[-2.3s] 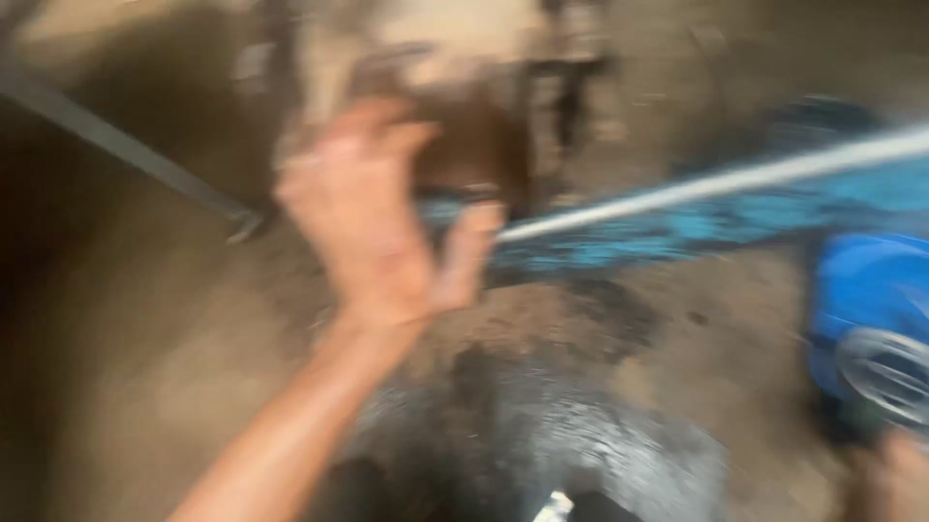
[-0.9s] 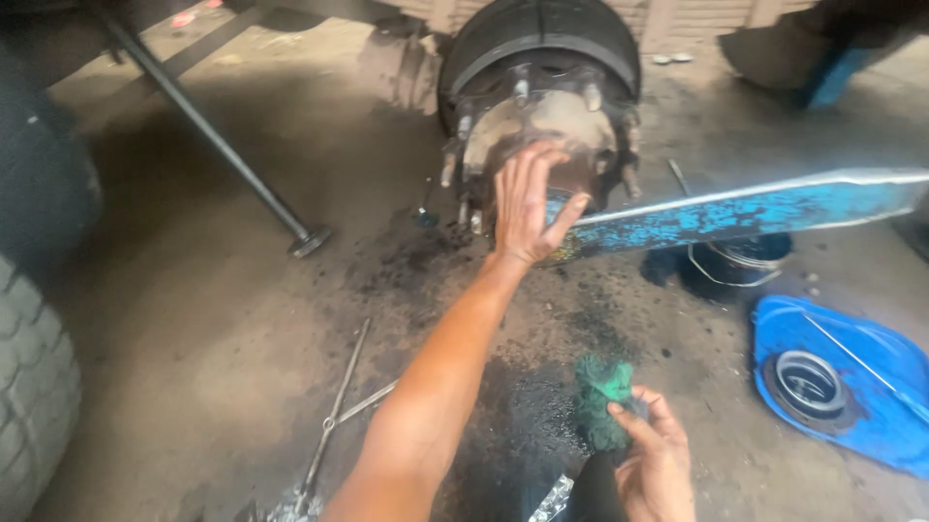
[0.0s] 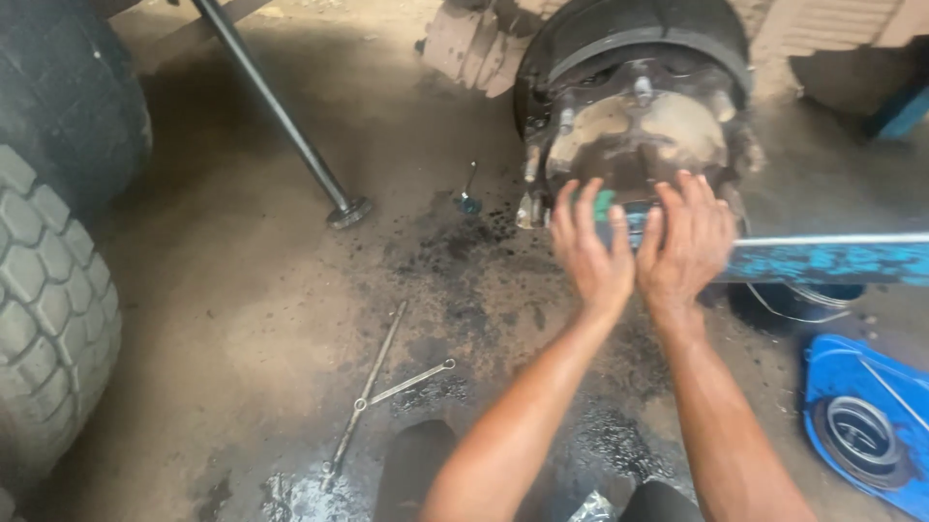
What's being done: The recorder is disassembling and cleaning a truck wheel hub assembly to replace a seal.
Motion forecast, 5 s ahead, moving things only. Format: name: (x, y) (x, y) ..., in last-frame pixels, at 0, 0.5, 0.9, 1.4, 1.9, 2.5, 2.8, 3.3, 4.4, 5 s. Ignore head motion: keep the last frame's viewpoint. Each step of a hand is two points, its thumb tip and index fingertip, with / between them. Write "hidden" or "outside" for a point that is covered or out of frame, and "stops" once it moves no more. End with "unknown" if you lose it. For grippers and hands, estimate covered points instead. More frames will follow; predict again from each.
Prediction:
long blue hub socket wrench: (762, 261) (797, 254) (796, 228) (800, 212) (762, 249) (767, 247) (766, 265) (761, 266) (751, 272) (748, 267)
green rag: (601, 210) (608, 213) (612, 247) (618, 246) (628, 255) (618, 250) (615, 248) (615, 248) (620, 243) (619, 241)
left hand: (614, 208)/(595, 184) (621, 210)/(607, 189) (648, 233)/(606, 223) (646, 241)/(611, 234) (643, 245)/(628, 246) (650, 239)/(617, 244) (652, 239)/(626, 243) (652, 239)/(617, 240) (655, 237)/(629, 242) (650, 237)/(627, 240)
right hand: (653, 213)/(661, 191) (652, 234)/(669, 216) (651, 246)/(754, 254) (659, 241)/(671, 219) (664, 232)/(671, 238) (668, 234)/(670, 249) (668, 235)/(673, 258) (669, 237)/(673, 258) (672, 232)/(672, 252) (673, 230)/(674, 251)

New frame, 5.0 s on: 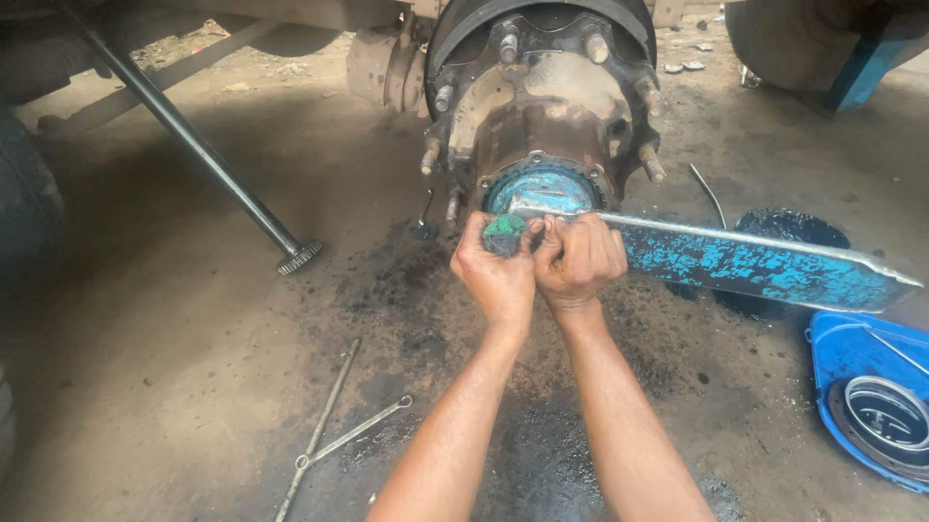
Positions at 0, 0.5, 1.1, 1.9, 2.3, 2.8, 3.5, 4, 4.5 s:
long blue hub socket wrench: (697, 257) (683, 262) (682, 263) (678, 263) (680, 254) (622, 176) (609, 239) stops
green rag: (502, 233) (506, 227) (504, 229) (508, 231) (509, 213) (510, 160) (469, 214) (472, 201) (466, 204)
left hand: (534, 225)/(508, 231) (540, 218)/(508, 225) (540, 218)/(507, 228) (543, 220)/(509, 228) (538, 212)/(504, 215) (574, 195)/(610, 170) (506, 222)/(462, 212) (516, 212)/(460, 190) (505, 216)/(446, 189)
right hand: (549, 212)/(559, 235) (552, 209)/(561, 234) (549, 210)/(557, 235) (552, 211)/(559, 234) (532, 182)/(538, 208) (633, 188)/(711, 144) unknown

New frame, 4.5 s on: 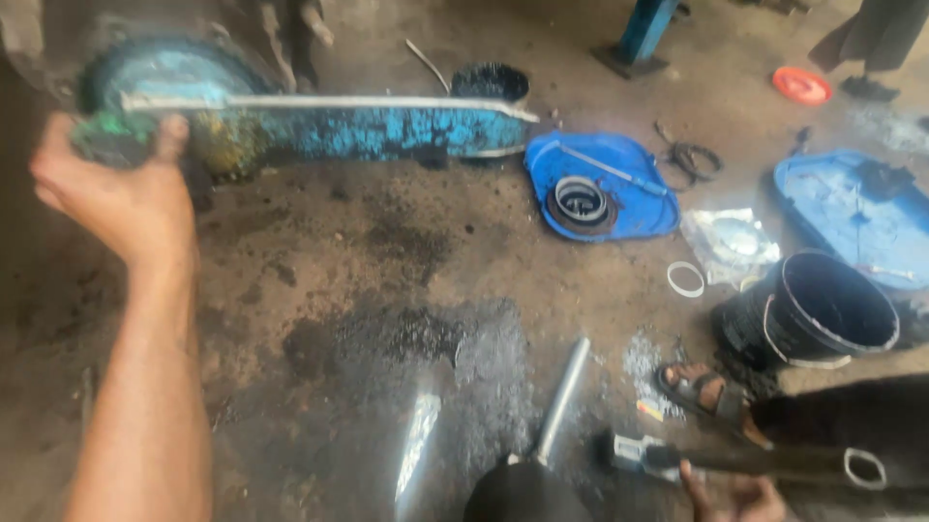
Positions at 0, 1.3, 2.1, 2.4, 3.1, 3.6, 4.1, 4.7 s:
long blue hub socket wrench: (319, 130) (342, 154) (335, 131) (326, 136) (368, 145) (360, 146) (373, 133) (390, 137)
green rag: (113, 139) hidden (128, 127) (121, 141) (148, 160) (120, 415) (135, 206) (171, 162)
small silver steel hammer: (560, 406) (560, 406) (639, 460) hidden hidden hidden hidden hidden
left hand: (181, 141)/(67, 126) (161, 143)/(98, 134) (195, 138)/(90, 108) (183, 136)/(67, 122) (198, 150)/(140, 150) (110, 375)/(114, 373) (168, 173)/(161, 193) (62, 137)/(130, 135)

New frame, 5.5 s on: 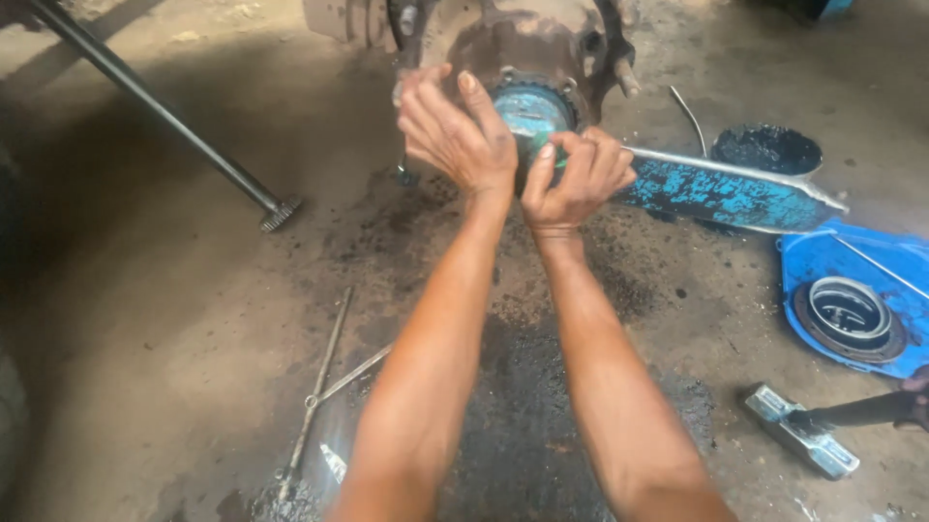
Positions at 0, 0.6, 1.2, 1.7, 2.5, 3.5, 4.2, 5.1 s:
long blue hub socket wrench: (660, 183) (654, 176) (654, 171) (648, 174) (639, 186) (632, 197) (601, 181) (606, 254)
green rag: (546, 151) (538, 150) (541, 141) (548, 143) (556, 146) (564, 144) (677, 76) hidden
left hand: (476, 64)/(454, 52) (486, 58)/(449, 48) (524, 135)/(459, 91) (544, 142)/(466, 89) (544, 139)/(480, 79) (553, 140)/(484, 77) (534, 140)/(488, 74) (523, 213)/(449, 169)
right hand: (546, 139)/(558, 132) (525, 143)/(543, 128) (531, 141)/(552, 128) (540, 140)/(559, 132) (546, 137)/(568, 134) (552, 137)/(569, 141) (667, 90)/(677, 86) (650, 228)/(611, 210)

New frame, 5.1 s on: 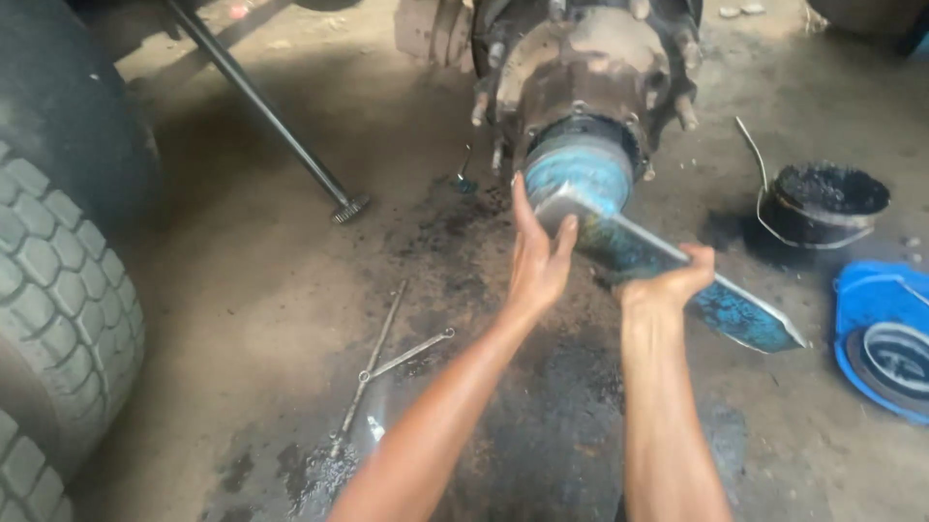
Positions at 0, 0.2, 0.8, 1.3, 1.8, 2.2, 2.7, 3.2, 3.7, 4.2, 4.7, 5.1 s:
long blue hub socket wrench: (646, 261) (643, 310) (666, 312) (684, 211) (688, 169) (689, 117) (679, 108) (725, 106) (715, 115) (716, 115) (720, 119) (673, 108)
green rag: hidden hidden hidden hidden hidden hidden (783, 146) (667, 118) (671, 114) (692, 114) (774, 169) hidden
left hand: (575, 217)/(513, 175) (560, 288)/(499, 246) (561, 281)/(502, 242) (572, 193)/(511, 168) (564, 148)/(498, 129) (568, 155)/(504, 152) (549, 145)/(480, 133) (572, 151)/(509, 110) (575, 152)/(515, 104) (575, 150)/(514, 101) (567, 146)/(510, 101) (568, 167)/(508, 173)
right hand: (689, 241)/(653, 224) (688, 295)/(670, 285) (699, 285)/(695, 281) (746, 172)/(739, 188) (749, 121)/(741, 133) (739, 79)/(804, 111) (698, 92)/(745, 111) (599, 115)/(608, 126) (600, 117)/(612, 131) (604, 109)/(621, 124) (711, 68)/(775, 125) (664, 81)/(715, 115)

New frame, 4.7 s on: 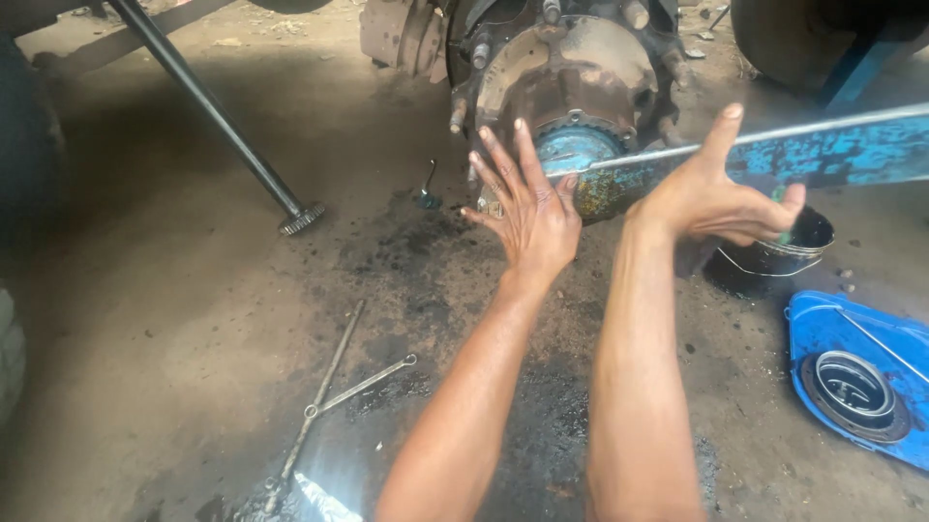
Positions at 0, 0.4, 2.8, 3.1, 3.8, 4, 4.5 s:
long blue hub socket wrench: (733, 162) (679, 148) (681, 221) (682, 276) (548, 381) (575, 385) (599, 381)
green rag: (784, 218) hidden hidden hidden (511, 365) (531, 370) (566, 365)
left hand: (570, 177)/(515, 126) (569, 200)/(501, 201) (667, 267)/(581, 260) (608, 322)/(538, 295) (408, 517)/(413, 497) (426, 508)/(430, 488) (442, 489)/(443, 478)
right hand: (723, 111)/(785, 173) (673, 120)/(717, 158) unknown

